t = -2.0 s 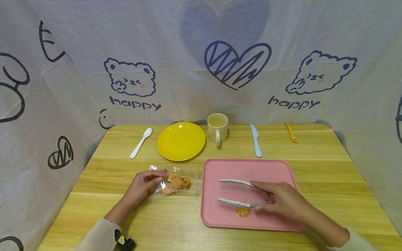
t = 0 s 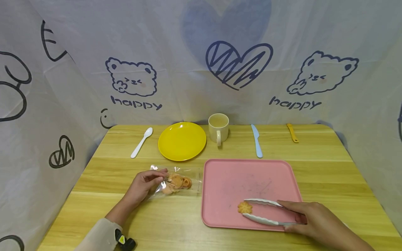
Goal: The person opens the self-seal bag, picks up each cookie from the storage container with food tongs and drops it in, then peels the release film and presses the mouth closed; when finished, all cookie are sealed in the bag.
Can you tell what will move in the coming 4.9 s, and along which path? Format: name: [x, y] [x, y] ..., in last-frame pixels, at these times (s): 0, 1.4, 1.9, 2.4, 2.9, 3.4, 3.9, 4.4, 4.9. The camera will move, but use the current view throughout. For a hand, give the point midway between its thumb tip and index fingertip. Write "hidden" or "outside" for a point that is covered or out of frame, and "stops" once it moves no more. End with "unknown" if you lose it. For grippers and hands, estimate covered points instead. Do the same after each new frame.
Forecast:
white-tipped metal food tongs: [280, 213] [247, 190] [225, 180] [215, 179] [213, 181] [218, 183] [237, 183] [262, 187] [290, 192]
flower-shaped cookie: [245, 208] [215, 186] [193, 179] [185, 177] [183, 178] [183, 178] hidden hidden hidden
right hand: [273, 209] [243, 186] [220, 178] [210, 176] [208, 177] [214, 179] [234, 180] [259, 185] [284, 187]

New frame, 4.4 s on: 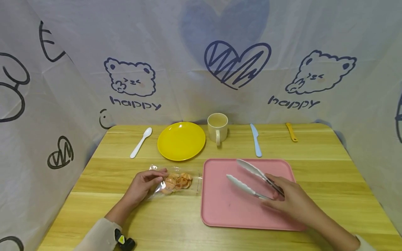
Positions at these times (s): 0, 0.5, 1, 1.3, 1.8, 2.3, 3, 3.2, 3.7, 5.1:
white-tipped metal food tongs: [261, 186] [289, 191] [318, 195] [330, 202] [332, 208] [337, 205] [340, 201] stops
left hand: [166, 174] [166, 174] [165, 174] [166, 174] [166, 174] [165, 173] [169, 175] [169, 176] [186, 168] [195, 164]
right hand: [258, 184] [284, 186] [310, 188] [327, 190] [325, 189] [328, 187] [316, 175] [286, 166] [214, 166] [196, 169]

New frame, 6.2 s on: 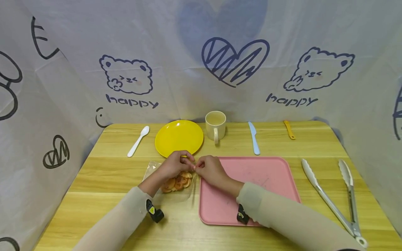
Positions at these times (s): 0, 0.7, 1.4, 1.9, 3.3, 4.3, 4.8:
thin clear release film strip: [194, 185] [194, 186] [194, 186] [194, 186] [195, 185] [195, 190] [199, 193]
right hand: [194, 167] [196, 166] [194, 167] [192, 166] [195, 168] [200, 184] [207, 190]

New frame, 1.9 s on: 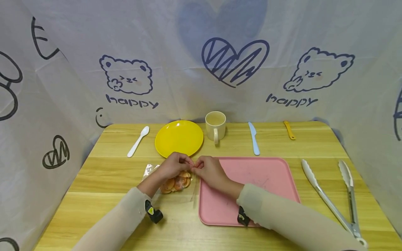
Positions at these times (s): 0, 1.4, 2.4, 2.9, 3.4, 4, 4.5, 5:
thin clear release film strip: [194, 186] [195, 185] [195, 191] [199, 194] [210, 208] [276, 214] [314, 207] [311, 198]
right hand: [192, 166] [195, 168] [199, 184] [207, 190] [220, 195] [283, 196] [311, 185] [298, 171]

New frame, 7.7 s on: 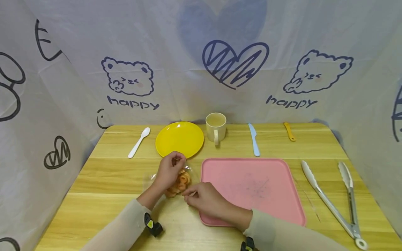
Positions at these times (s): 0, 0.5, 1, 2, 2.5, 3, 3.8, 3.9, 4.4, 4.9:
clear self-seal bag of cookies: [176, 183] [180, 177] [181, 166] [182, 174] [182, 175] [182, 175] [182, 173] stops
left hand: [185, 158] [167, 147] [153, 146] [173, 155] [183, 163] [180, 166] [166, 157] [164, 156] [161, 153] [159, 154]
right hand: [183, 193] [190, 175] [195, 161] [192, 161] [192, 161] [193, 162] [199, 159] [199, 159] [199, 156] [197, 154]

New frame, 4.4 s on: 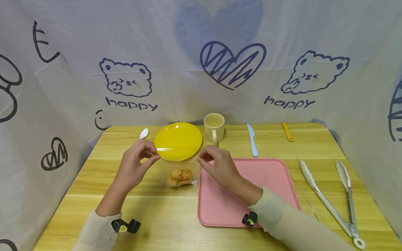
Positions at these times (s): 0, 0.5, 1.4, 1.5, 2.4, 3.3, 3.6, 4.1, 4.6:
left hand: [159, 154] [157, 155] [157, 158] [157, 159] [163, 158] [179, 161] [175, 161] [160, 160] [160, 159]
right hand: [197, 157] [195, 155] [197, 159] [197, 159] [195, 158] [180, 160] [183, 161] [194, 157] [193, 159]

